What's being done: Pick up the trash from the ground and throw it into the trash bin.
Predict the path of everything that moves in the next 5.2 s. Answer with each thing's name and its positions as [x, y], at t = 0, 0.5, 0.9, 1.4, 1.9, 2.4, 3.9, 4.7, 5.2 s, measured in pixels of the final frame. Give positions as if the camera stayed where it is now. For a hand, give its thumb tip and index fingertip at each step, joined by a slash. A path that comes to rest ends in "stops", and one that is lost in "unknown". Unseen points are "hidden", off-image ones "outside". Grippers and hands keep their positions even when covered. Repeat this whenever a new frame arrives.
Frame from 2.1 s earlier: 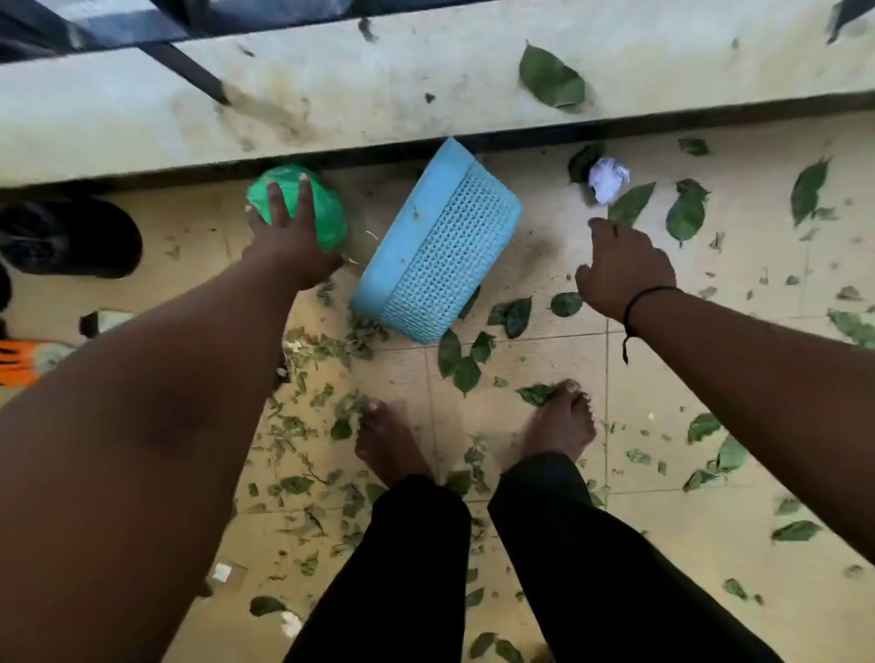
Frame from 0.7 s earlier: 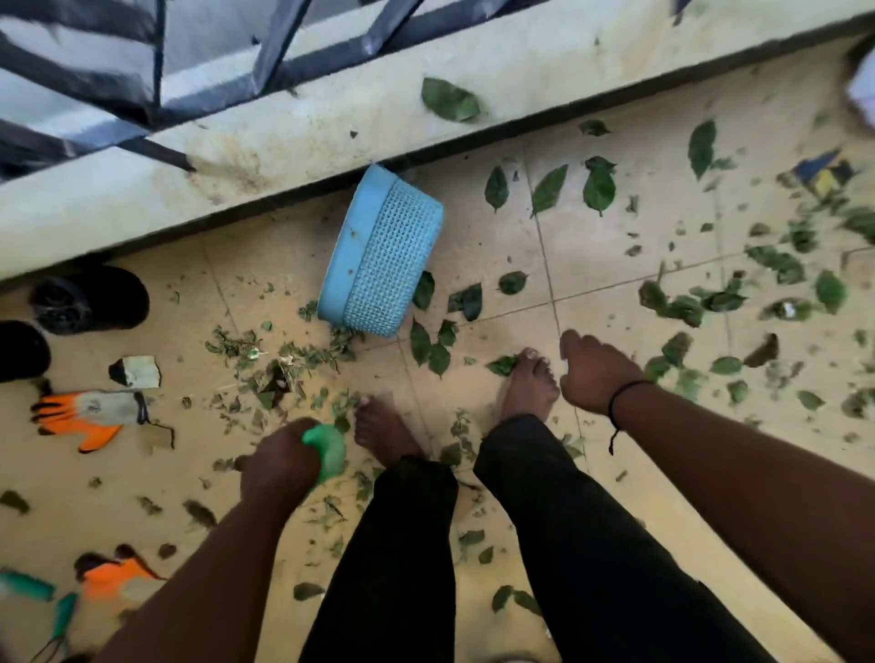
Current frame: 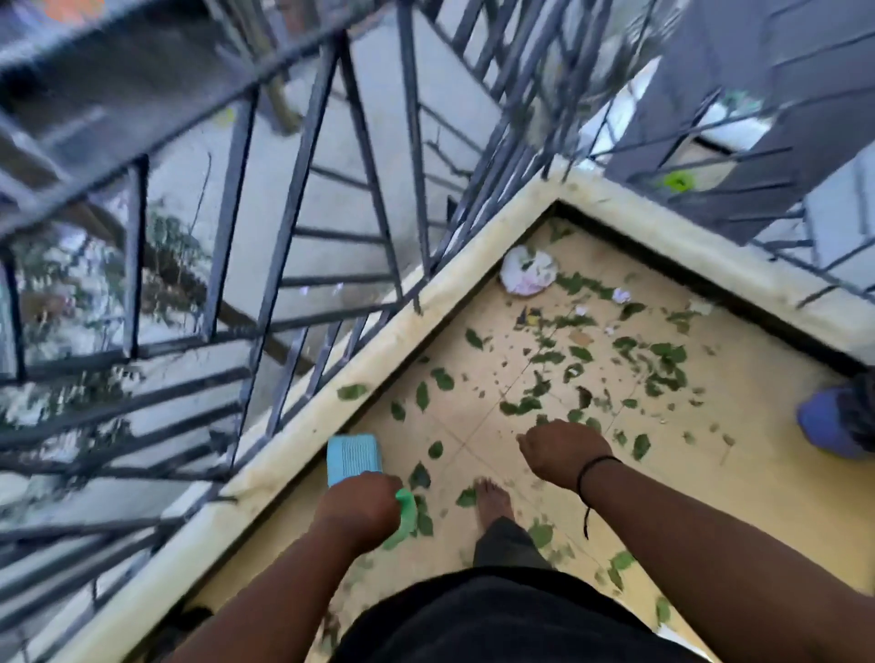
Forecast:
green plastic bag: [402, 517] [566, 451] [788, 460] outside outside outside outside hidden hidden
left hand: [392, 495]/[394, 497] [578, 505]/[573, 412] [751, 480]/[811, 424] outside outside outside outside/[837, 308] [639, 200]/[587, 188] unknown
right hand: [520, 433]/[532, 450] [739, 525]/[750, 463] outside outside outside outside outside [736, 215]/[721, 190] unknown

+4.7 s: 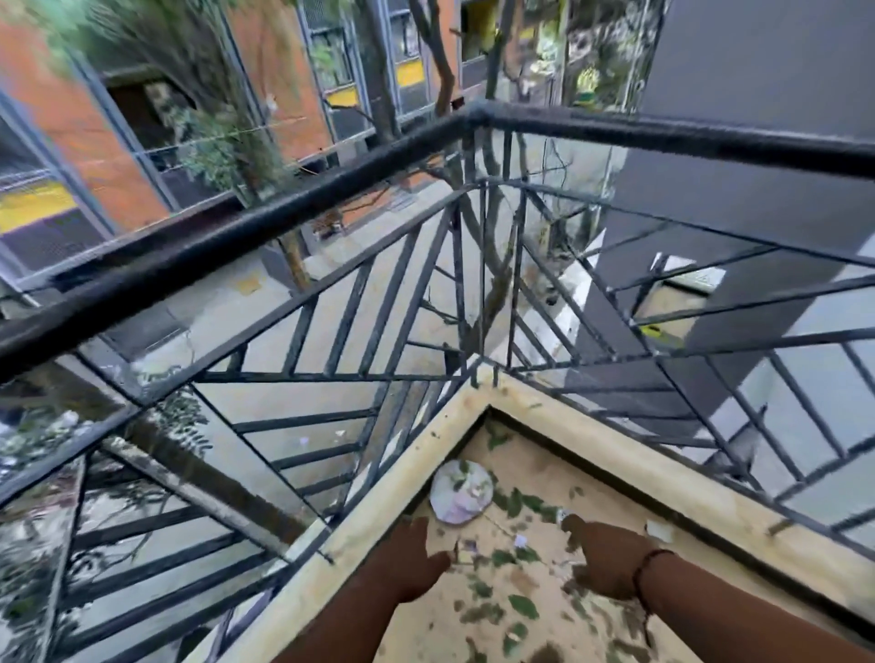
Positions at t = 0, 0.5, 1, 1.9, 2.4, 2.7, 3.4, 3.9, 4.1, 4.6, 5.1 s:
white plastic bag with pink print: [461, 491] [461, 491] [461, 491] [461, 491] [461, 491] [461, 491] [462, 490] [491, 496] [489, 508] [498, 518] [497, 547]

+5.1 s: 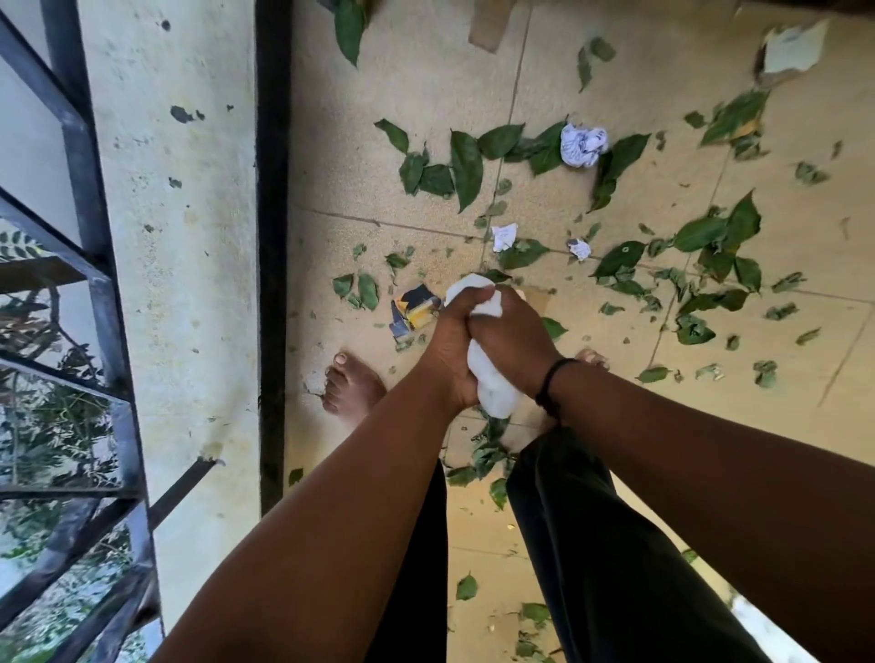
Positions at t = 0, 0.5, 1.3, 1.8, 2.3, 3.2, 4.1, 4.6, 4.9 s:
white plastic bag with pink print: [484, 349] [501, 342] [470, 333] [484, 323] [504, 331] [504, 351] [453, 349] [448, 350] [440, 351]
crumpled paper ball: [584, 145] [584, 145] [584, 145] [566, 194] [534, 259] [505, 281] [460, 291] [454, 285] [449, 283]
tiny crumpled paper scrap: [580, 249] [580, 249] [580, 249] [580, 249] [580, 249] [580, 249] [581, 268] hidden hidden
left hand: [487, 300]/[506, 315] [472, 288]/[501, 296] [457, 246]/[465, 284] [473, 256]/[474, 276] [518, 251]/[522, 275] [544, 252]/[503, 309] [478, 295]/[472, 312] [470, 284]/[474, 293] [465, 280]/[468, 291]
right hand: [470, 311]/[461, 306] [470, 319]/[478, 307] [564, 205]/[563, 159] [574, 214]/[573, 169] [534, 264]/[538, 254] [623, 288]/[620, 279] [579, 265]/[592, 249] [536, 230]/[540, 243] [494, 239]/[519, 216]

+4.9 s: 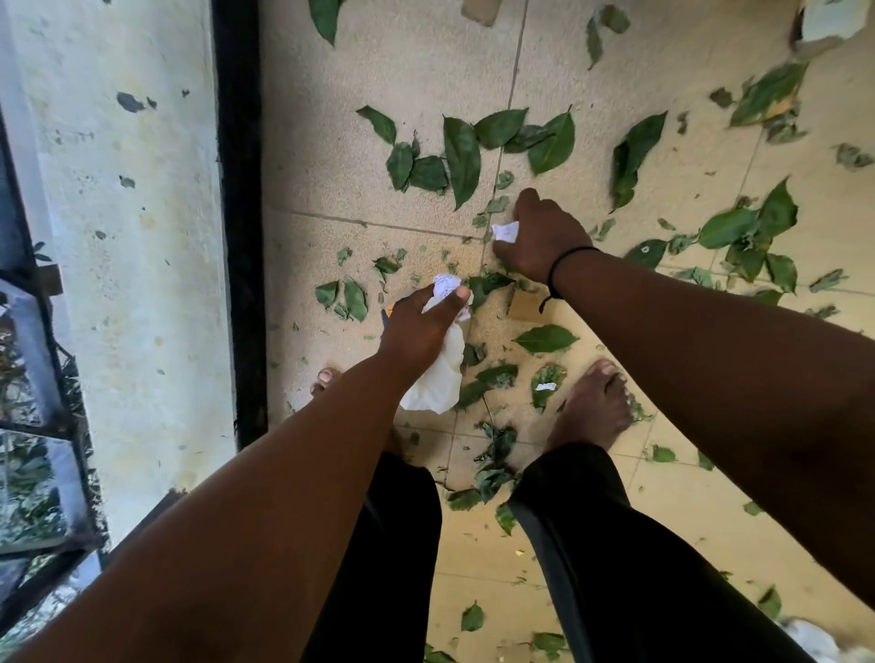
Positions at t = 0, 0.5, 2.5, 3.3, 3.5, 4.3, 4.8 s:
white plastic bag with pink print: [436, 370] [434, 379] [570, 418] [802, 590] [837, 503] outside outside
crumpled paper ball: [446, 290] [433, 299] [600, 531] hidden hidden outside outside
left hand: [464, 286]/[468, 299] [450, 299]/[445, 298] [723, 405]/[697, 407] outside outside unknown
right hand: [496, 238]/[524, 212] [520, 237]/[525, 209] [723, 499]/[683, 599] outside outside outside outside

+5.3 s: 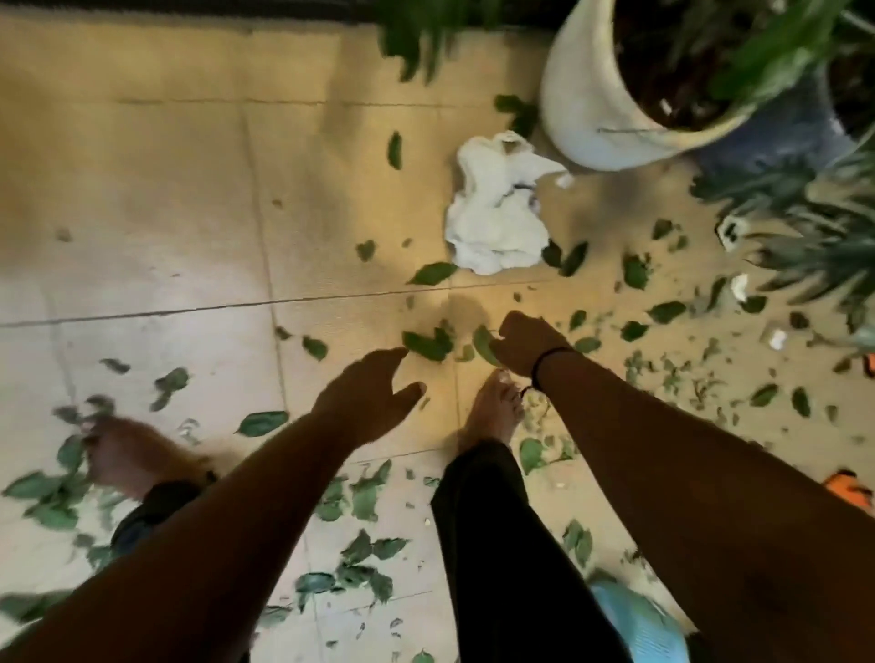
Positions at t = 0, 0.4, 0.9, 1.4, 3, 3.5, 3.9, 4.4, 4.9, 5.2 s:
white plastic bag with purple print: [498, 205] [498, 205] [485, 228] [439, 299] [185, 388] outside outside outside stops
left hand: [423, 380]/[403, 340] [436, 372]/[416, 340] [403, 252]/[398, 267] [439, 319]/[472, 320] unknown
right hand: [488, 340]/[506, 324] [471, 282]/[485, 250] [477, 269]/[474, 277] [428, 314]/[482, 268] [125, 370]/[171, 399] outside unknown

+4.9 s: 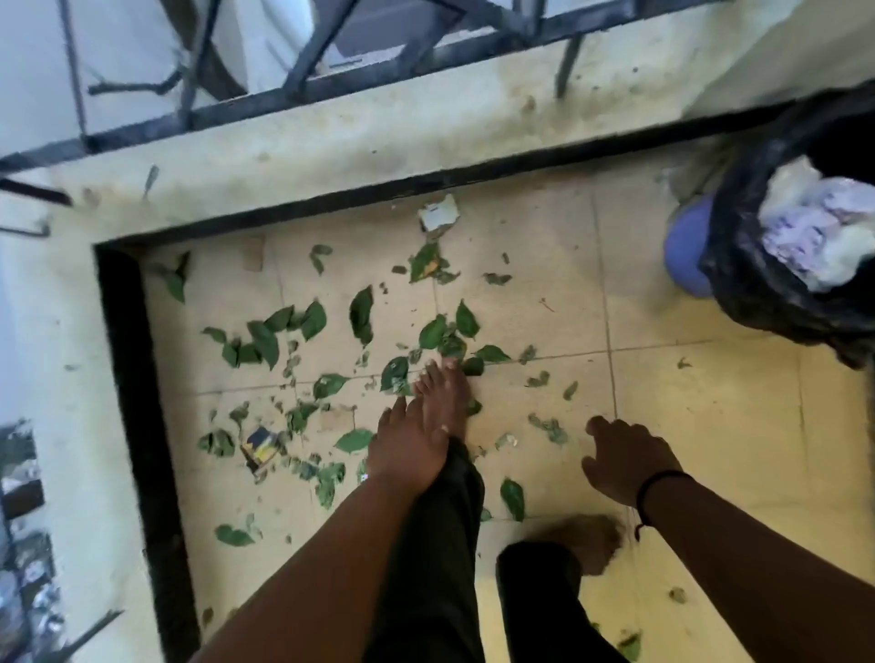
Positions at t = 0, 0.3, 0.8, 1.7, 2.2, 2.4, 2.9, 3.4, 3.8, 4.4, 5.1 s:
white cardboard piece: [437, 213] [437, 213] [437, 213] [437, 213] [430, 229] [378, 309] [284, 484] [272, 495] [266, 507] [258, 525] hidden
brown cardboard piece: [338, 420] [338, 420] [338, 420] [338, 420] [338, 420] [338, 420] [338, 420] [338, 424] [314, 458] [277, 511] hidden
blue and yellow carton scrap: [260, 447] [260, 447] [260, 447] [260, 447] [260, 447] [260, 447] [260, 447] [260, 447] [260, 447] [242, 454] [294, 395]
left hand: [440, 425]/[415, 390] [397, 425]/[362, 405] [361, 389]/[329, 376] [400, 369]/[369, 366] [364, 392]/[361, 402] [348, 382]/[354, 395] [297, 474]/[295, 470] [249, 480]/[265, 473] [263, 484]/[260, 496] [227, 520]/[247, 498] [289, 389]/[283, 379]
right hand: [581, 454]/[589, 425] [510, 425]/[512, 402] [441, 345]/[446, 325] [446, 225]/[431, 206] [432, 232]/[430, 213] [371, 319]/[375, 307] [331, 422]/[310, 419] [321, 437]/[322, 431] [255, 500]/[252, 461] [239, 445]/[231, 439] [275, 333]/[275, 336]

